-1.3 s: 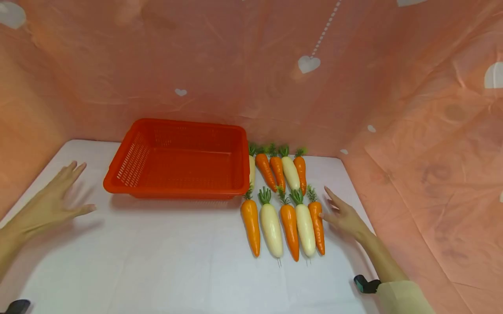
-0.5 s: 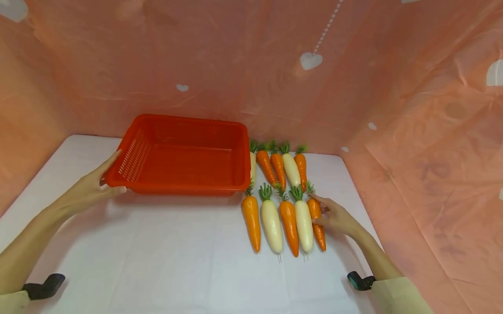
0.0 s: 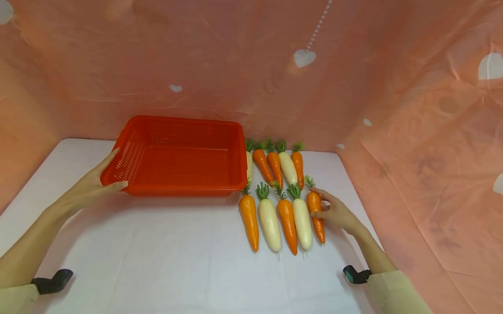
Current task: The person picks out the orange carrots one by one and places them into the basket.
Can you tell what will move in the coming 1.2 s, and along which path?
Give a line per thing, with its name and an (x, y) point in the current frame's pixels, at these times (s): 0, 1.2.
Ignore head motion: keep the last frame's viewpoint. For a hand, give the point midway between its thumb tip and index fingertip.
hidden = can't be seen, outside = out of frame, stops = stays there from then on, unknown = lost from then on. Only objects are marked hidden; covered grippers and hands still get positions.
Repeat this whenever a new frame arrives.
orange carrot: (316, 215) (290, 170)
right hand: (307, 202) (284, 157)

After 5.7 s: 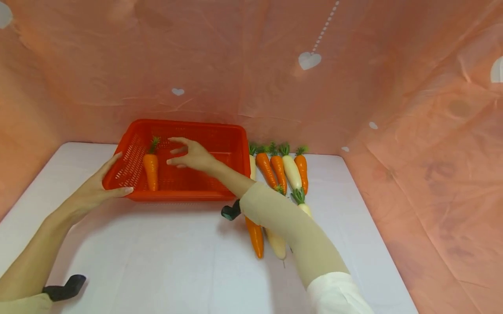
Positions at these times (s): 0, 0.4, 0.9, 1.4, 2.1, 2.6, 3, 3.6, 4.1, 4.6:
orange carrot: (302, 172) (302, 172) (302, 172) (302, 172) (302, 172) (302, 172) (301, 171) (301, 171) (305, 162) (295, 156)
right hand: (164, 150) (196, 137) (227, 138) (254, 142) (290, 152) (301, 160) (299, 162) (297, 163) (303, 152) (291, 144)

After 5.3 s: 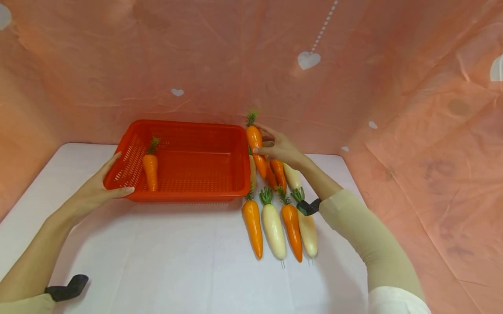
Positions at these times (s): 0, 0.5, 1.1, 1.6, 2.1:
orange carrot: (256, 149) (219, 149) (190, 159) (177, 166) (168, 168)
right hand: (250, 137) (213, 136) (183, 148) (169, 156) (162, 162)

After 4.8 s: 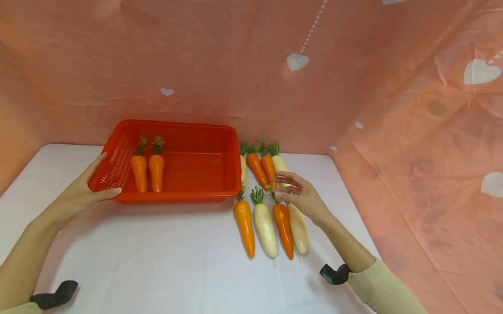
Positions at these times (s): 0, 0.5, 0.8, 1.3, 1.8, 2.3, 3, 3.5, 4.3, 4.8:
orange carrot: (284, 229) (284, 229) (284, 229) (279, 228) (281, 227) (280, 224) (273, 191) (250, 172) (207, 157) (189, 159)
right hand: (273, 184) (279, 206) (280, 211) (275, 213) (272, 213) (272, 209) (268, 177) (245, 157) (201, 142) (182, 148)

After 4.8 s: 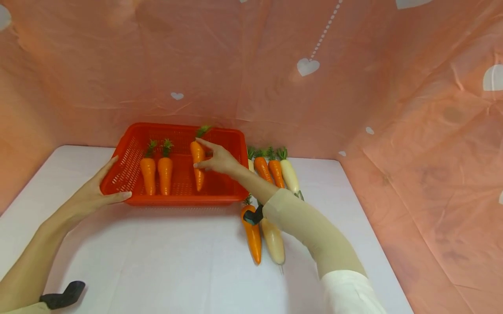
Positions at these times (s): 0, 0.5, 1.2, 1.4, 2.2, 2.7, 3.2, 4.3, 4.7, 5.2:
orange carrot: (198, 163) (185, 168) (179, 173) stops
right hand: (191, 152) (177, 158) (174, 164) (176, 163) (206, 145) (240, 145) (264, 154) (271, 166) stops

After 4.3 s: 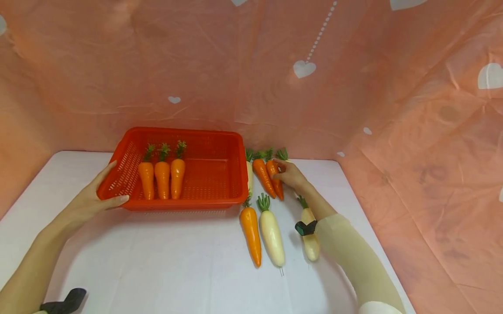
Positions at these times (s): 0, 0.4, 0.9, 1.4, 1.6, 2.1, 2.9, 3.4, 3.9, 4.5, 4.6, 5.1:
orange carrot: (274, 177) (272, 179) (273, 177) (270, 167) (265, 162) (240, 158) (207, 166) (192, 174) stops
right hand: (270, 168) (267, 169) (269, 168) (267, 157) (260, 151) (236, 145) (200, 155) (185, 164) (185, 166) (188, 165) (190, 164) (209, 149)

